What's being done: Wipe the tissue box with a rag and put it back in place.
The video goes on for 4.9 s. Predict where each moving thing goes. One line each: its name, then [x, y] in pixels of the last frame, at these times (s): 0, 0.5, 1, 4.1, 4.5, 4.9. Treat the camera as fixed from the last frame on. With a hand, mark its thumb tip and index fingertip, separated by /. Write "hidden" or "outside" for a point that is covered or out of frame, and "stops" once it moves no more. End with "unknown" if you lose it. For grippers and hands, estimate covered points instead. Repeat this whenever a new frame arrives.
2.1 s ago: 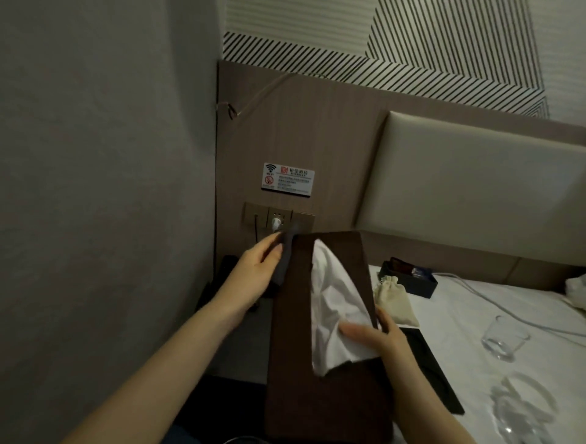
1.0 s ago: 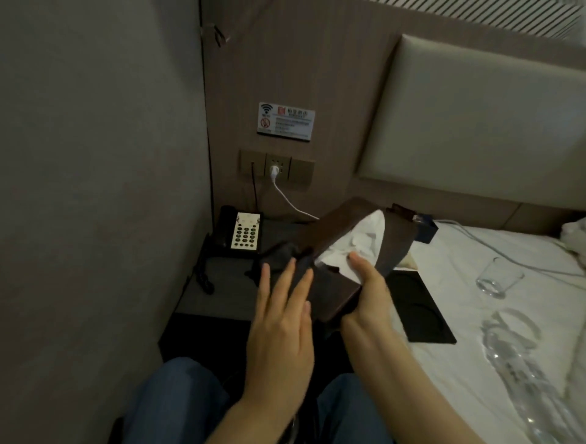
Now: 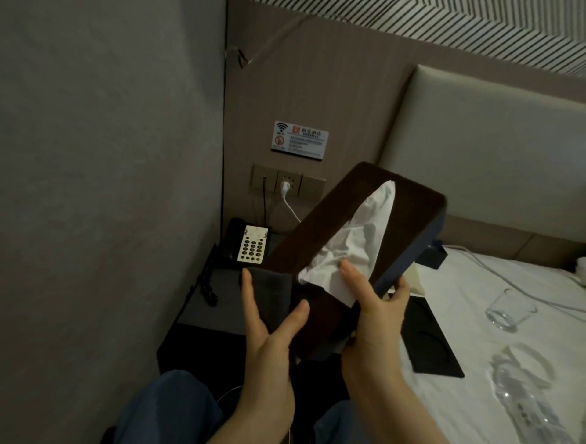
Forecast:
brown tissue box: [348, 256] [311, 269] [312, 336] hidden [359, 321] [346, 277]
dark gray rag: [272, 295] [202, 270] [226, 284] [364, 246] [363, 260] [356, 255]
left hand: [310, 308]/[249, 265] [238, 282]/[247, 270] [253, 310]/[260, 296] [359, 252]/[384, 241] [365, 316]/[387, 274] [370, 291]/[384, 248]
right hand: [343, 268]/[389, 256] [423, 246]/[413, 218] [356, 350]/[358, 285] unknown

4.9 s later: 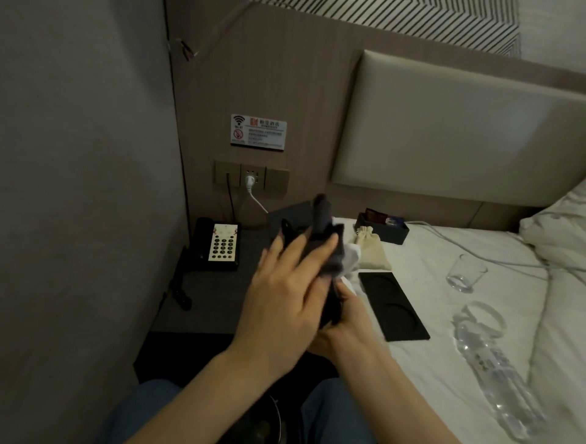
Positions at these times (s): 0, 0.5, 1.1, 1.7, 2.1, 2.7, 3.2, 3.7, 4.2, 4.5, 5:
brown tissue box: [311, 261] [315, 255] [312, 294] [314, 300] [347, 277] [336, 273] [312, 272] [311, 227] [299, 262] [300, 323] [298, 340]
dark gray rag: [313, 238] [255, 245] [260, 202] [292, 223] [312, 261] [263, 270] [260, 250] [257, 227] [312, 279] [275, 255] [314, 294]
left hand: [328, 270]/[338, 228] [296, 261]/[252, 212] [276, 218]/[271, 182] [297, 240]/[303, 202] [296, 287]/[326, 251] [258, 268]/[251, 239] [301, 279]/[290, 268] [313, 285]/[275, 238] [332, 335]/[319, 269] [267, 248]/[282, 221] [323, 305]/[343, 272]
right hand: [330, 273]/[319, 262] [318, 262]/[306, 272] [321, 275]/[322, 239] [331, 289]/[320, 286] [357, 266]/[341, 271] [349, 265]/[335, 279] [316, 249]/[341, 236] [294, 232]/[303, 224] [320, 260]/[317, 270] [330, 302]/[322, 299] [323, 302]/[312, 293]

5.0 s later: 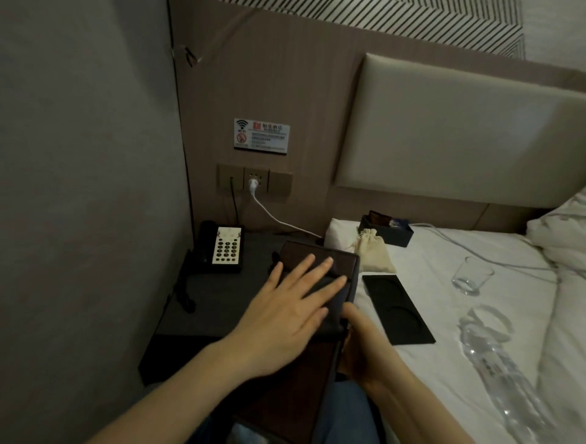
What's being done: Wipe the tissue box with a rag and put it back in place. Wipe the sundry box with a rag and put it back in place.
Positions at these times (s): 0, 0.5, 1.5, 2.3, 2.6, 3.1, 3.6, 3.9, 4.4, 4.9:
brown tissue box: [300, 343] [332, 282] [337, 292] [305, 280] [289, 298] [296, 284] [315, 284] stops
dark gray rag: [316, 298] [326, 322] [239, 286] [207, 294] [220, 332] [259, 298] [290, 307] [293, 313] [304, 302] [320, 286]
left hand: [325, 309]/[345, 275] [334, 333]/[351, 296] [234, 272]/[262, 272] [202, 241]/[236, 253] [242, 285]/[245, 291] [287, 268]/[276, 285] [313, 282]/[303, 297] [309, 294]/[300, 308] [296, 287]/[295, 299] [318, 280]/[316, 277]
right hand: [325, 306]/[314, 297] [351, 280]/[350, 281] [355, 283]/[354, 282] [301, 330]/[290, 272] [313, 334]/[282, 276] [337, 324]/[336, 290] [345, 312]/[336, 289] [341, 326]/[333, 302] [339, 323]/[330, 308] [366, 245]/[376, 236]

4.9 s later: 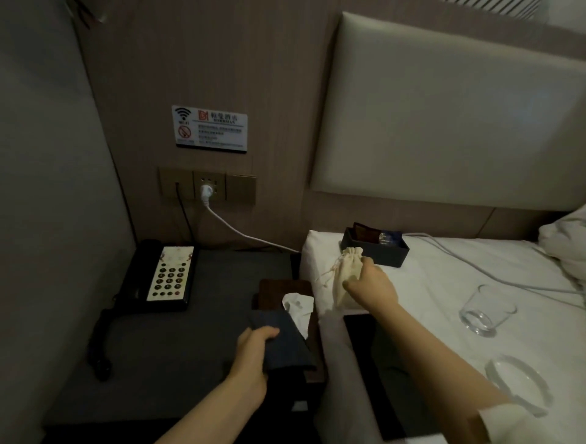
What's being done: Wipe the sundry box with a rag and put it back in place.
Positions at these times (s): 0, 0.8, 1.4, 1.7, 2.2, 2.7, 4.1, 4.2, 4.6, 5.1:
dark gray rag: [282, 341] [285, 350] [283, 348] [293, 371] outside outside outside outside outside outside
dark two-compartment sundry box: [375, 248] [372, 243] [397, 248] [415, 358] outside outside stops
left hand: [279, 333]/[279, 327] [272, 334]/[278, 329] [270, 333]/[275, 328] [284, 360]/[293, 347] outside outside/[330, 439] outside outside outside outside
right hand: [348, 276]/[361, 260] [371, 249]/[371, 244] [387, 247]/[392, 244] [398, 335]/[412, 337] outside outside outside outside outside outside

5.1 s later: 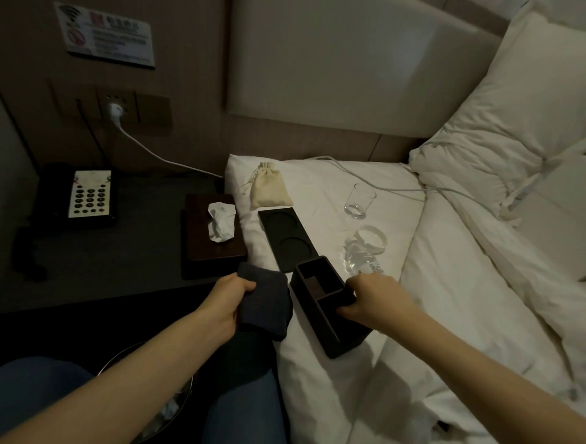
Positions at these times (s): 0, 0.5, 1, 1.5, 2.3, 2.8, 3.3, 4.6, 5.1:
dark gray rag: [265, 300] [266, 302] [267, 303] [258, 303] [239, 288] [53, 301] outside [62, 240] hidden
dark two-compartment sundry box: [330, 306] [330, 306] [330, 306] [330, 306] [322, 304] [124, 330] [25, 364] [74, 244] hidden
brown sachet: hidden [345, 305] [351, 278] [347, 271] stops
left hand: [254, 287]/[257, 274] [255, 289]/[261, 275] [257, 289]/[261, 276] [249, 290]/[255, 278] [225, 279]/[230, 267] [65, 281]/[70, 268] outside [76, 250]/[92, 225] unknown
right hand: [338, 300]/[352, 298] [343, 300]/[356, 293] [365, 279]/[360, 276] [359, 246]/[372, 234] [331, 282]/[333, 287] [151, 301]/[146, 308] [31, 352]/[72, 285] [91, 285]/[93, 214] unknown

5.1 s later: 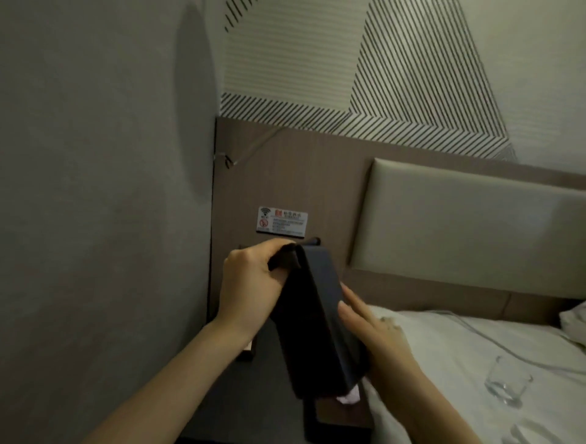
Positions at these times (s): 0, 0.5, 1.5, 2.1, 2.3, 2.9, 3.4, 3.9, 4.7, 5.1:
dark gray rag: hidden hidden hidden [333, 361] [327, 361] [331, 393] [309, 370] [335, 318] [357, 365] [314, 344]
dark two-compartment sundry box: hidden hidden hidden [336, 344] [337, 336] [352, 349] [360, 342] [354, 353] [377, 338] [347, 329]

